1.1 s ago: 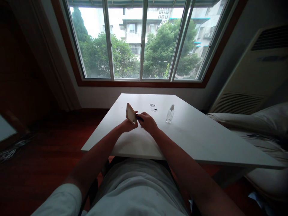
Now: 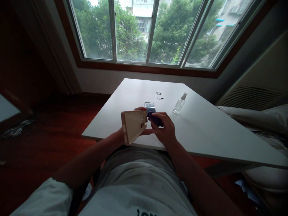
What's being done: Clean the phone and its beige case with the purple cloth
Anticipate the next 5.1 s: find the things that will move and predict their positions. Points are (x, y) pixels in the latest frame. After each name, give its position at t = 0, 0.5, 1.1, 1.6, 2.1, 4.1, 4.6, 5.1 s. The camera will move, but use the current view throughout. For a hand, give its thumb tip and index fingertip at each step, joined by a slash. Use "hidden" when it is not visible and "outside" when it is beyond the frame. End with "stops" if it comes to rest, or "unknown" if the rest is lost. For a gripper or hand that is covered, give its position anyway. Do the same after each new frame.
beige phone case: (134, 125) (135, 126) (139, 119) (128, 122) (133, 105) (139, 103) (136, 100) (138, 103)
purple cloth: (155, 119) (147, 123) (150, 129) (154, 113) (151, 103) (146, 104) (153, 97) (148, 100)
left hand: (155, 134)/(147, 112) (150, 138)/(147, 118) (150, 139)/(146, 118) (152, 133)/(144, 105) (149, 117)/(144, 100) (149, 110)/(146, 105) (149, 107)/(146, 101) (151, 108)/(147, 108)
right hand: (153, 121)/(152, 115) (146, 126)/(143, 119) (146, 133)/(143, 128) (154, 112)/(154, 108) (152, 100)/(150, 103) (149, 106)/(146, 105) (154, 98)/(155, 96) (152, 102)/(150, 99)

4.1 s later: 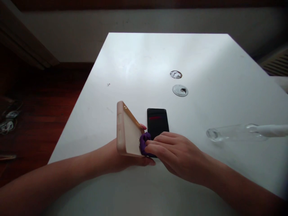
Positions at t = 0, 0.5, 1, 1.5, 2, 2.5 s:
beige phone case: (130, 132) (121, 133) (128, 134) (129, 126) (134, 132) (130, 124)
purple cloth: (145, 144) (168, 124) (152, 132) (149, 137) (150, 152) (173, 119)
left hand: (153, 168)/(146, 132) (154, 163)/(145, 128) (158, 163)/(149, 150) (153, 164)/(153, 138) (154, 175)/(151, 132) (153, 171)/(149, 130)
right hand: (154, 153)/(147, 152) (171, 134)/(172, 120) (161, 141)/(157, 134) (158, 144)/(154, 146) (160, 160)/(156, 163) (175, 129)/(183, 120)

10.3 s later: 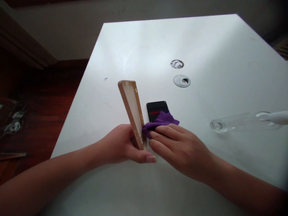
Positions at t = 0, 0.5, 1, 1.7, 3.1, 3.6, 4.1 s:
beige phone case: (133, 113) (135, 112) (139, 119) (130, 117) hidden hidden (103, 157)
purple cloth: (161, 122) (162, 123) (164, 124) (165, 132) (164, 129) (163, 136) (160, 131)
left hand: (152, 162)/(146, 145) (151, 162)/(145, 147) (155, 171)/(149, 148) (146, 172)/(148, 129) unknown
right hand: (152, 147)/(152, 145) (155, 145)/(156, 151) (161, 147)/(153, 152) (169, 124)/(175, 118) (158, 155)/(158, 162) (165, 154)/(162, 158) (166, 146)/(164, 150)

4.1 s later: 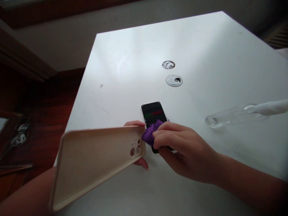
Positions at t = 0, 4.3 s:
beige phone case: (99, 161) (136, 148)
purple cloth: (152, 132) (145, 152)
left hand: (147, 174)/(142, 124) (146, 168)/(141, 142)
right hand: (158, 146)/(156, 150) (163, 159)/(157, 170)

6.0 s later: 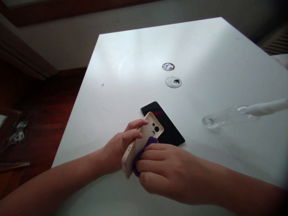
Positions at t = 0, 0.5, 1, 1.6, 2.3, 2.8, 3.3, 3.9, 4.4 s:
beige phone case: (140, 141) (134, 142) (126, 133) (125, 130) (128, 126) (136, 127) (125, 125) (133, 124) hidden
purple cloth: (145, 152) (161, 147) (171, 95) (154, 114) (154, 121) (154, 128) (167, 108) (156, 121) (149, 139)
left hand: (142, 151)/(142, 137) (143, 185)/(134, 125) (122, 176)/(126, 117) (116, 155)/(128, 114) (151, 189)/(153, 147) (146, 188)/(151, 134) (132, 196)/(141, 124) (144, 183)/(153, 135) unknown
right hand: (145, 179)/(150, 184) (167, 141)/(165, 151) (188, 109)/(188, 100) (157, 140)/(145, 139) (149, 151)/(148, 153) (148, 162)/(148, 154) (173, 114)/(184, 100) (151, 148)/(141, 143) (153, 145)/(150, 133)

